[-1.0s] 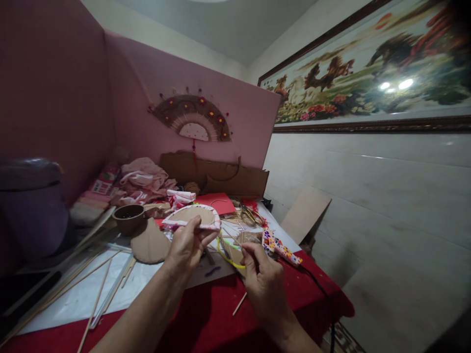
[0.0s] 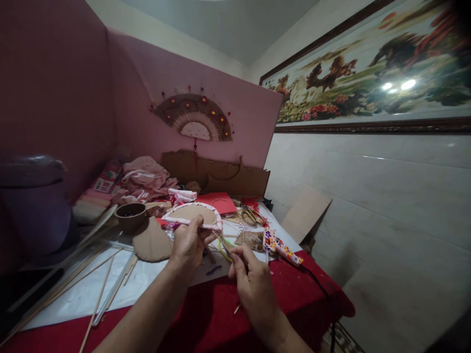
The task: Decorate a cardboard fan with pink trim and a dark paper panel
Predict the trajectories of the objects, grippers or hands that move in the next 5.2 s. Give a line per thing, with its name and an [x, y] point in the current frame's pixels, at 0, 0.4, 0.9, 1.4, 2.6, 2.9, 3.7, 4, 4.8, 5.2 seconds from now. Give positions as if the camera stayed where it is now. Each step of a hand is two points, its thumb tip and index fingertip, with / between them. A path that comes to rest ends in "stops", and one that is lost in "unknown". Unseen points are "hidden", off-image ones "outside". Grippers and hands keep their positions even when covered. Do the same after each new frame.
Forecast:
cardboard semicircle with glued pink fabric trim: [194, 216] [193, 215] [192, 213] [192, 211] [202, 220] [203, 223] [210, 237] [214, 235] [229, 224] [238, 229]
thin wooden stick: [227, 245] [227, 244] [228, 244] [229, 244] [229, 225] [241, 225] [230, 247] [232, 247] [253, 197] [265, 206]
left hand: [204, 217]/[201, 221] [205, 217]/[201, 221] [206, 216]/[201, 219] [207, 214]/[202, 220] [215, 222]/[212, 228] [212, 225]/[211, 227] unknown
right hand: [236, 253]/[228, 256] [236, 251]/[231, 254] [236, 250]/[231, 257] [233, 247]/[232, 259] [224, 225]/[226, 245] [232, 229]/[232, 239] [226, 255]/[214, 250] [226, 255]/[219, 243] [248, 211]/[245, 212] [251, 218]/[252, 220]

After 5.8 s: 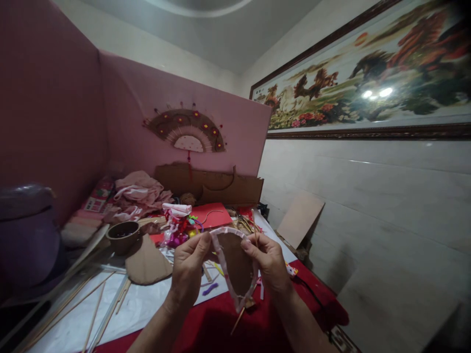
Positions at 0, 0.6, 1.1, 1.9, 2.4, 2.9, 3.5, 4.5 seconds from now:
cardboard semicircle with glued pink fabric trim: [235, 265] [233, 274] [234, 277] [231, 282] [227, 284] [233, 254] [196, 209] [209, 210]
thin wooden stick: [256, 234] [251, 235] [244, 237] [237, 232] [235, 236] [243, 217] [261, 197] [247, 221]
left hand: [212, 235]/[221, 236] [211, 231]/[218, 241] [216, 235]/[218, 245] [220, 239]/[218, 247] [220, 240]/[218, 244] [223, 239]/[226, 247] [193, 212]/[192, 208] [207, 210]/[210, 212]
right hand: [244, 242]/[246, 247] [238, 247]/[244, 254] [233, 247]/[239, 256] [231, 237]/[233, 247] [228, 241]/[235, 254] [238, 227]/[243, 240] [256, 200]/[252, 210] [248, 228]/[246, 229]

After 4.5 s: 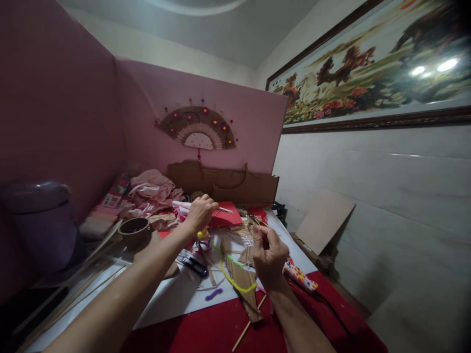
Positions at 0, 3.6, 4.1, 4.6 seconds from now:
cardboard semicircle with glued pink fabric trim: [217, 209] [210, 219] stops
cardboard semicircle with dark printed side: [151, 250] [237, 236] [248, 229] [269, 226]
thin wooden stick: [255, 223] [264, 225] [280, 221] [299, 225]
left hand: [214, 209]/[217, 211] [149, 207]/[153, 206] [149, 219]/[150, 228] unknown
right hand: [256, 231]/[253, 232] [248, 228]/[249, 232] [261, 224]/[262, 226] [280, 222]/[276, 226]

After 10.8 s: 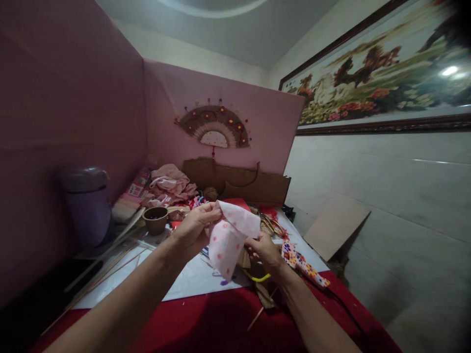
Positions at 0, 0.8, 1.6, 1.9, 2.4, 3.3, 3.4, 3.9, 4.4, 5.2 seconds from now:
cardboard semicircle with dark printed side: [244, 250] [237, 229] [244, 245] hidden hidden hidden hidden [227, 260] [230, 262] [238, 258]
pink dotted fabric piece: [231, 236] hidden [232, 245] [227, 247] [230, 262] [226, 253] [225, 255] [225, 260] [228, 264] [239, 261]
thin wooden stick: [252, 227] [257, 226] [257, 225] [253, 226] [254, 220] [241, 231] [238, 234] [238, 240] [243, 237] [248, 236]
right hand: [239, 236]/[244, 243] [243, 233]/[246, 241] [244, 239]/[246, 242] [245, 230]/[244, 240] [244, 231]/[252, 237] [234, 249]/[239, 253] [233, 252]/[240, 256] [233, 257]/[242, 260] [238, 256]/[243, 259] [242, 243]/[243, 250]

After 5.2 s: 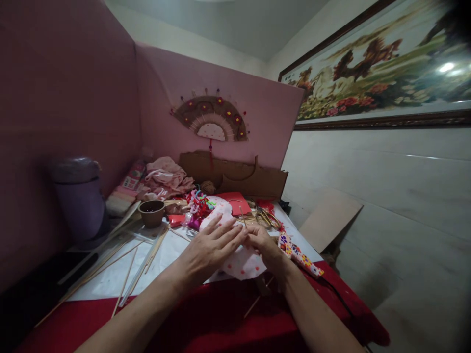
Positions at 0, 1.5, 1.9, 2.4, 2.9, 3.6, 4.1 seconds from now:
cardboard semicircle with dark printed side: [235, 249] [217, 227] [216, 226] [217, 222] [213, 220] [212, 218] [215, 222]
pink dotted fabric piece: [237, 252] [214, 251] [213, 250] [213, 245] [210, 244] [209, 242] [212, 249]
thin wooden stick: [246, 227] [250, 221] [249, 220] [254, 214] [265, 212] [258, 218] [267, 213]
left hand: [231, 248]/[252, 234] [196, 205]/[203, 193] [202, 208]/[205, 193] [211, 219]/[209, 199] [206, 215]/[203, 198] [205, 214]/[200, 197] [209, 219]/[208, 201]
right hand: [239, 235]/[240, 242] [237, 229]/[244, 236] [237, 229]/[243, 234] [240, 226]/[242, 232] [248, 219]/[248, 238] [243, 223]/[242, 235] [255, 219]/[242, 226]

